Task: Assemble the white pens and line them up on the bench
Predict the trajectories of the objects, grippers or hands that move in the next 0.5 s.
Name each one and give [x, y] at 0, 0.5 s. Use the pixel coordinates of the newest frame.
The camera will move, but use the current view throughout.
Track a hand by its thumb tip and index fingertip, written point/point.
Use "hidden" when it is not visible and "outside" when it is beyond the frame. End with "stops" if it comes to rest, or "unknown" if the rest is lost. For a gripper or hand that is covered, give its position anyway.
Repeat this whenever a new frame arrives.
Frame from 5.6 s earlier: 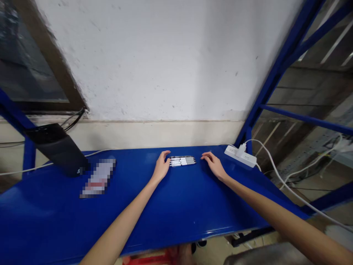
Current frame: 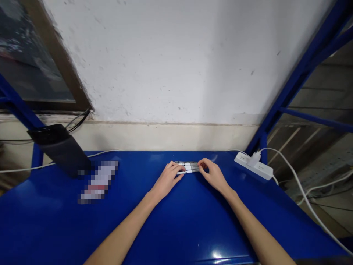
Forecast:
right hand: [201, 168]/[199, 168] [197, 176]/[196, 175]

